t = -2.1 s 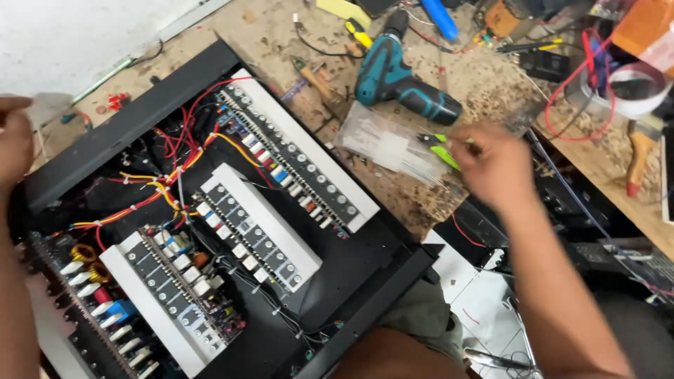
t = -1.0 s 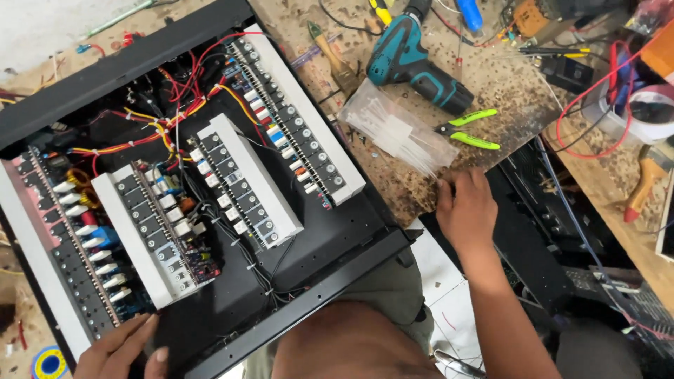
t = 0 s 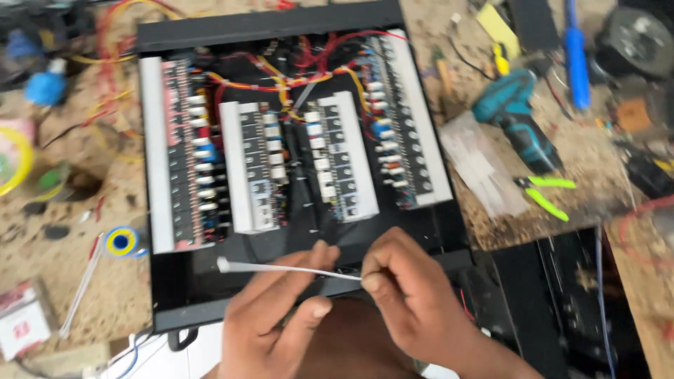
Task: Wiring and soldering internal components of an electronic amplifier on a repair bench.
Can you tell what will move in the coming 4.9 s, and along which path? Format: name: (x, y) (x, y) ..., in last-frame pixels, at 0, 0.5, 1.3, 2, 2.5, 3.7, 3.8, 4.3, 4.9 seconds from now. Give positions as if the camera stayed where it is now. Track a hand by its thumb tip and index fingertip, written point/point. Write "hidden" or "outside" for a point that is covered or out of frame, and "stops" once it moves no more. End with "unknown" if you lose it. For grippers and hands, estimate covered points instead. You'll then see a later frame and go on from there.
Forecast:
white zip tie: (293, 270) (288, 273) (290, 51) (293, 63) (288, 65) hidden hidden hidden hidden
left hand: (323, 303)/(326, 255) (282, 283)/(283, 274) (253, 65)/(252, 75) (255, 78)/(256, 84) (243, 70)/(242, 80) (257, 69)/(259, 69) (256, 66)/(258, 67) (251, 67)/(250, 76) (251, 66)/(247, 75)
right hand: (373, 270)/(374, 286) (328, 278)/(297, 255) (333, 48)/(337, 51) (322, 70)/(324, 68) (308, 68)/(304, 63) (295, 66)/(290, 64) (290, 65)/(285, 65) (285, 65)/(274, 68) (286, 70)/(280, 69)

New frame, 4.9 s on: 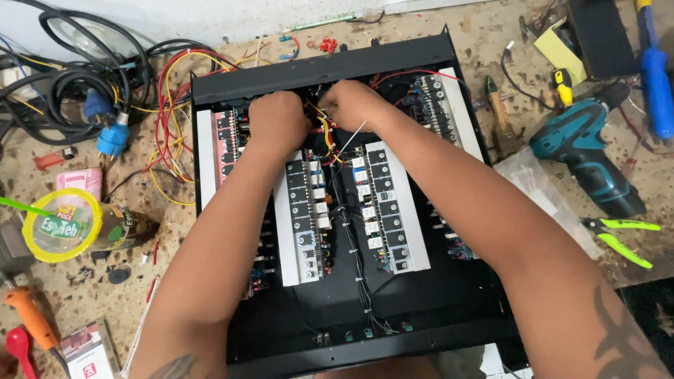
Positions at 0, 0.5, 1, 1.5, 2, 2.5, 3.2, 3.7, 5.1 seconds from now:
left hand: (294, 111)/(291, 121) (311, 111)/(310, 114) (305, 115)/(314, 119) (313, 111)/(317, 118) (311, 112)/(317, 121) (307, 111)/(317, 119) (309, 106)/(310, 113) (299, 114)/(296, 118) (284, 118)/(287, 120)
right hand: (328, 112)/(321, 110) (340, 109)/(331, 117) (334, 99)/(320, 105) (328, 99)/(319, 99) (328, 102)/(298, 76) (328, 103)/(295, 86) (332, 101)/(316, 85) (334, 105)/(332, 113) (304, 102)/(301, 108)

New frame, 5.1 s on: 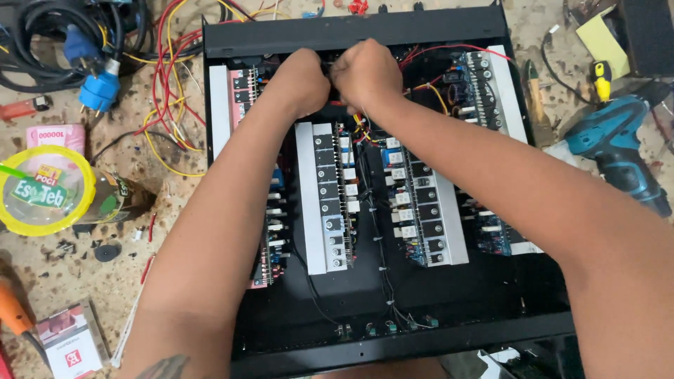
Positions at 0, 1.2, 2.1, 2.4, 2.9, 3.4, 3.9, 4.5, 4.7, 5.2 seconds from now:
left hand: (310, 86)/(313, 89) (310, 66)/(311, 75) (308, 69)/(306, 86) (309, 66)/(308, 86) (301, 64)/(303, 77) (305, 61)/(309, 68) (313, 54)/(310, 61) (317, 73)/(312, 90) (314, 84)/(333, 85) (313, 83)/(324, 80)
right hand: (335, 70)/(329, 77) (342, 78)/(333, 67) (335, 73)/(328, 72) (319, 64)/(313, 69) (313, 58)/(312, 61) (327, 76)/(322, 71) (325, 72)/(330, 92) (324, 60)/(329, 78) (317, 65)/(318, 67) (341, 61)/(337, 82)

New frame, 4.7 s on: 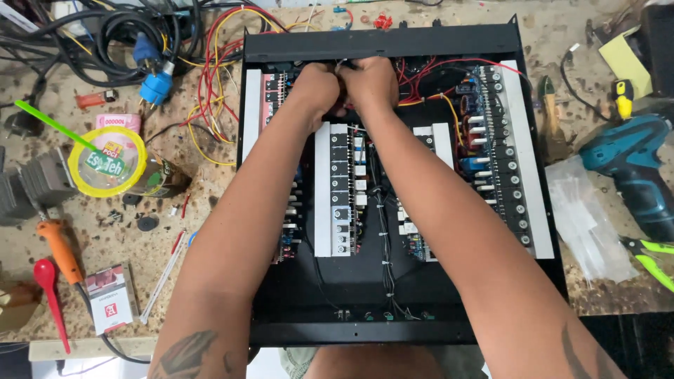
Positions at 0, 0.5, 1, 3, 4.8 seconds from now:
green-handled wire cutters: (652, 257) (652, 257) (652, 257) hidden (363, 87)
left hand: (332, 83)/(349, 85) (333, 84)/(344, 82) (333, 104)/(332, 89) (328, 79)/(328, 100) (304, 61)/(297, 72)
right hand: (335, 67)/(337, 69) (357, 64)/(352, 82) (347, 71)/(349, 83) (641, 164)/(642, 149) (373, 98)/(384, 53)

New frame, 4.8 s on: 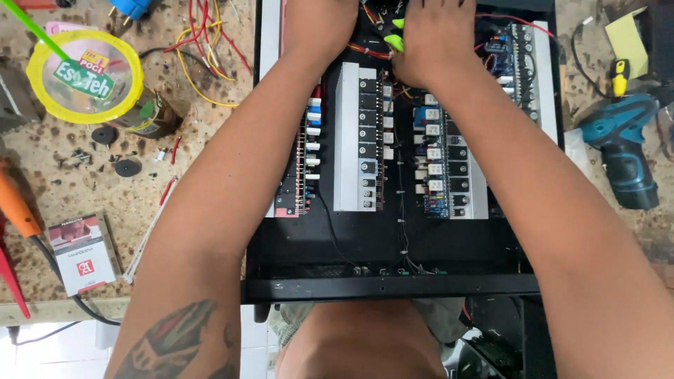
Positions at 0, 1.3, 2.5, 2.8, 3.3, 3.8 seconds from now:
green-handled wire cutters: (396, 36) (384, 19) (649, 162) (593, 190) (608, 190) hidden
left hand: outside/(324, 7) outside/(333, 3) outside outside outside outside
right hand: (394, 53)/(416, 0) (383, 28)/(399, 11) (625, 157)/(639, 162) (569, 190)/(600, 179) (535, 3)/outside outside

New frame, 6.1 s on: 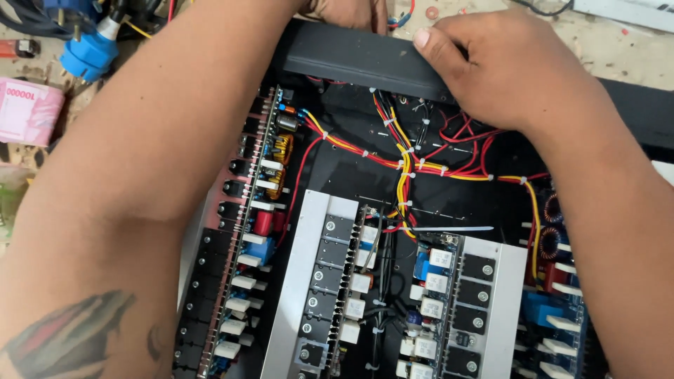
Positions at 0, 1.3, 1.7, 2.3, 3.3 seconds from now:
right hand: (425, 34)/(469, 75) (433, 175)/(394, 138) (432, 176)/(406, 157) (434, 177)/(399, 159) (424, 159)/(418, 161)

